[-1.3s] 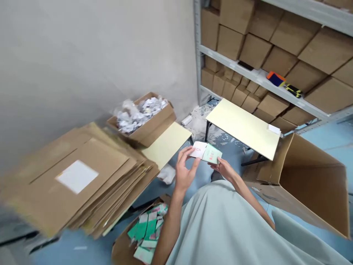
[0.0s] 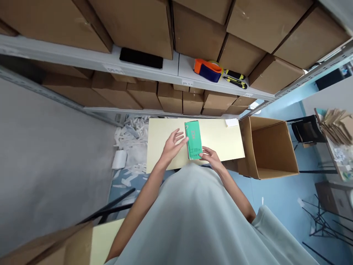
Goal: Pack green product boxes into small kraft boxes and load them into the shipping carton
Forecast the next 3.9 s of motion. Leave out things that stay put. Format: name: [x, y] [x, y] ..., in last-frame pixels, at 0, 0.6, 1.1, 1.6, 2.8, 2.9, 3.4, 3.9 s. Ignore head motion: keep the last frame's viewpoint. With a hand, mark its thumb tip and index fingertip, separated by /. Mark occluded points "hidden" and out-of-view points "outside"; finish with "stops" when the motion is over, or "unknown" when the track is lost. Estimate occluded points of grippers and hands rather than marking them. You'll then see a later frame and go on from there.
green product box with pink picture: [194, 140] [190, 122] [195, 124] [191, 128] [190, 131] [192, 131] [194, 133] [196, 134]
left hand: [188, 139]/[181, 130] [194, 134]/[186, 130] [194, 141]/[187, 133] [196, 144]/[186, 138] [196, 147]/[184, 141] [196, 146]/[187, 140] [195, 147]/[189, 142] [193, 150]/[190, 143]
right hand: [198, 154]/[198, 148] [199, 130]/[202, 122] [196, 130]/[198, 119] [196, 135]/[200, 123] [189, 138]/[198, 121] [191, 137]/[199, 121] [195, 136]/[200, 122] [199, 130]/[205, 116]

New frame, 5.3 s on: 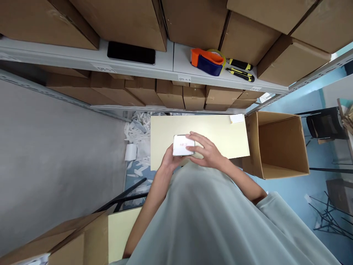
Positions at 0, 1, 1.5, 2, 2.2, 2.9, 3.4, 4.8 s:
green product box with pink picture: [184, 145] [199, 136] [194, 139] [171, 135] [162, 132] [158, 129] stops
left hand: [179, 140]/[184, 142] [193, 137]/[190, 132] [186, 139]/[185, 134] [166, 150]/[163, 148] [159, 146]/[157, 145] [146, 145]/[147, 143] [170, 153]/[172, 153] outside

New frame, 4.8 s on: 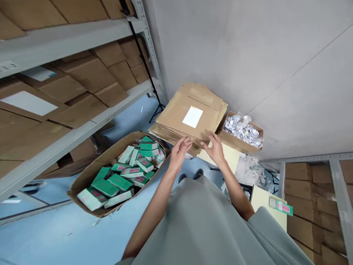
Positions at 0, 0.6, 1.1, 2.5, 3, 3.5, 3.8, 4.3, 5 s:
small kraft box: [191, 116] [189, 111] [219, 121] outside outside outside outside outside outside
left hand: [187, 142]/[186, 139] [188, 127]/[184, 131] [202, 132]/[199, 131] [294, 240]/[291, 238] [310, 260]/[306, 257] outside/[300, 255] outside/[309, 253] [295, 254]/[291, 250] [294, 254]/[291, 251]
right hand: [201, 143]/[203, 136] [199, 141]/[199, 129] [248, 159]/[260, 150] outside outside outside outside outside outside

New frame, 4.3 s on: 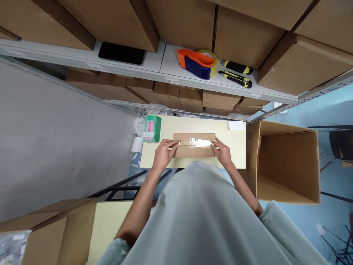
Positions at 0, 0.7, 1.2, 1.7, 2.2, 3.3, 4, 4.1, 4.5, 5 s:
small kraft box: [194, 145] [189, 148] [187, 139] [189, 141] [189, 145] [145, 161] stops
orange and blue tape dispenser: [197, 63] [197, 63] [197, 63] [197, 63] [197, 63] [193, 59] [179, 128] [180, 133] [173, 142] [172, 149]
left hand: [177, 144]/[179, 141] [179, 141]/[180, 139] [183, 130]/[181, 122] [183, 135]/[182, 127] [184, 135]/[182, 128] [190, 98]/[189, 84] [175, 145]/[176, 141] [172, 149]/[173, 145] [130, 149]/[134, 134] [131, 163]/[129, 158]
right hand: [210, 145]/[209, 141] [211, 144]/[211, 142] [211, 132]/[214, 124] [210, 138]/[214, 130] [209, 137]/[213, 130] [197, 70]/[199, 61] [171, 142]/[178, 133] [167, 145]/[176, 137] [168, 159]/[172, 145] [190, 154]/[187, 155]

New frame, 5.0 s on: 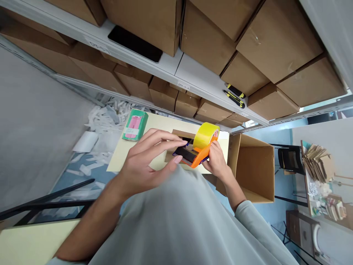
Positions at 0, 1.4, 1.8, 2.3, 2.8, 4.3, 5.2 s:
orange and blue tape dispenser: [199, 146] [197, 153] [195, 164] [202, 149] [198, 144] [191, 147] [219, 153]
left hand: [178, 152]/[189, 146] [172, 158]/[178, 163] [166, 157]/[166, 162] [153, 140]/[152, 145] [158, 138]/[156, 140] [173, 142]/[171, 143] [171, 143]/[169, 142]
right hand: [201, 154]/[198, 154] [199, 159]/[195, 160] [194, 174]/[200, 171] [197, 153]/[205, 153] [191, 144]/[202, 144] [186, 150]/[197, 149] [221, 155]/[227, 156]

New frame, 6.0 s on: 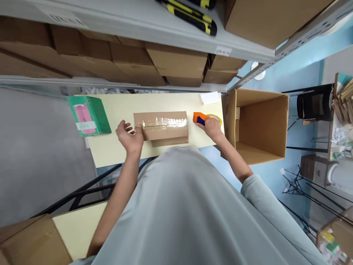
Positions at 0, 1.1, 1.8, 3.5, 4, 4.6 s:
small kraft box: [162, 128] [162, 128] [164, 129] [160, 128] [149, 114] [148, 121]
orange and blue tape dispenser: [207, 121] outside stops
left hand: [138, 126]/[127, 120] [125, 98]/[116, 78] [147, 122]/[145, 122] unknown
right hand: [195, 125]/[204, 124] [128, 38]/[125, 1] [177, 120]/[190, 112] [182, 124]/[182, 129] [183, 124]/[177, 122] [175, 122]/[175, 132]

